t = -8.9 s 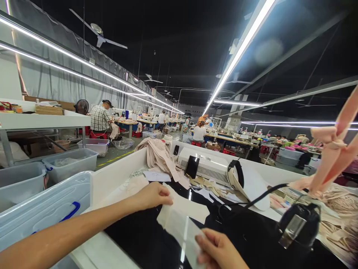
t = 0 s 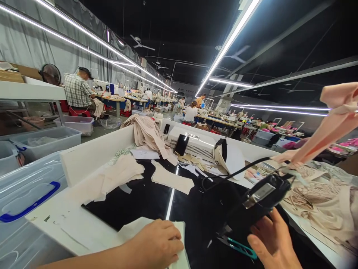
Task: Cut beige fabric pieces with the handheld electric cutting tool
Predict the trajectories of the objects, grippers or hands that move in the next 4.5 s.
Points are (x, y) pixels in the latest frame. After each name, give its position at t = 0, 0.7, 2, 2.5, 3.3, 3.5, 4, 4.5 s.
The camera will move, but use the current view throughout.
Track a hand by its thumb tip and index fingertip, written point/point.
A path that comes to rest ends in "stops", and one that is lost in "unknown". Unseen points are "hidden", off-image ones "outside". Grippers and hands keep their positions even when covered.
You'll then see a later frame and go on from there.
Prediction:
black handheld electric cutting tool: (257, 203) (228, 192) (225, 194) (226, 198) (223, 196) stops
beige fabric piece: (143, 232) (140, 236) (138, 236) (137, 234) (134, 234) stops
left hand: (178, 256)/(178, 252) (187, 254)/(184, 246) (185, 250)/(180, 250) (183, 248)/(179, 248) (183, 251)/(180, 244) stops
right hand: (245, 219)/(257, 202) (209, 188)/(220, 183) (209, 191)/(218, 183) (210, 193)/(218, 186) (207, 193)/(216, 183) stops

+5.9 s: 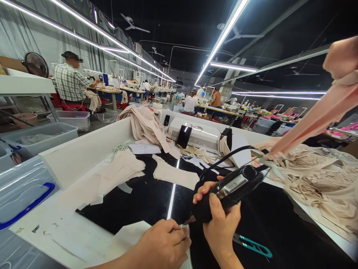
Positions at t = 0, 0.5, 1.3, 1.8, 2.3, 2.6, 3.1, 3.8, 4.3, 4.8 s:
black handheld electric cutting tool: (229, 191) (229, 191) (257, 203) (261, 224) (252, 222) (251, 222) (254, 221) (256, 222) (250, 221) (259, 229)
beige fabric piece: (132, 238) (132, 238) (159, 232) (146, 224) stops
left hand: (188, 247)/(186, 243) (188, 246)/(185, 244) (169, 222)/(174, 217) (186, 268)/(190, 262) (187, 267)/(190, 259) (185, 264)/(190, 258) (183, 265)/(186, 254) (181, 261)/(186, 254) (183, 260)/(187, 255) (184, 264)/(190, 256)
right hand: (210, 189)/(218, 181) (208, 189)/(218, 182) (226, 199)/(238, 191) (233, 219)/(239, 206) (227, 218)/(233, 204) (227, 217)/(234, 205) (227, 215)/(234, 202) (228, 216)/(236, 204) (226, 215)/(234, 205) (230, 222)/(238, 211)

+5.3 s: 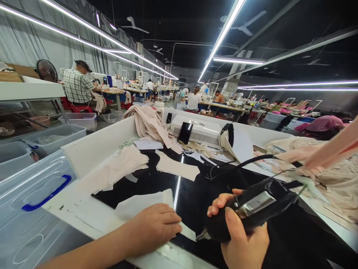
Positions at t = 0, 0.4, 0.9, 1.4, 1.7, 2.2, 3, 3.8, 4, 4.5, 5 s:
black handheld electric cutting tool: (251, 209) (254, 206) (233, 191) (247, 197) (242, 196) (236, 200) (244, 202) (231, 179) (227, 178) (219, 176) (217, 178)
beige fabric piece: (149, 205) (149, 205) (149, 205) (149, 205) (149, 204) (149, 204) (147, 205) (169, 224) (165, 223) (161, 223) (161, 223)
left hand: (177, 229)/(182, 233) (178, 227)/(180, 232) (180, 228)/(183, 232) (179, 227)/(182, 232) (178, 228)/(182, 232) (180, 228)/(183, 233) (176, 225)/(182, 224) (173, 210)/(178, 210) (177, 222)/(186, 211) (177, 225)/(184, 215) (177, 225)/(183, 215)
right hand: (224, 203)/(234, 195) (226, 199)/(236, 191) (209, 187)/(220, 183) (219, 191)/(231, 185) (218, 190)/(229, 186) (211, 194)/(220, 188) (219, 194)/(229, 188) (215, 175)/(218, 176) (212, 174)/(215, 174) (205, 173)/(208, 170) (204, 176)/(207, 173)

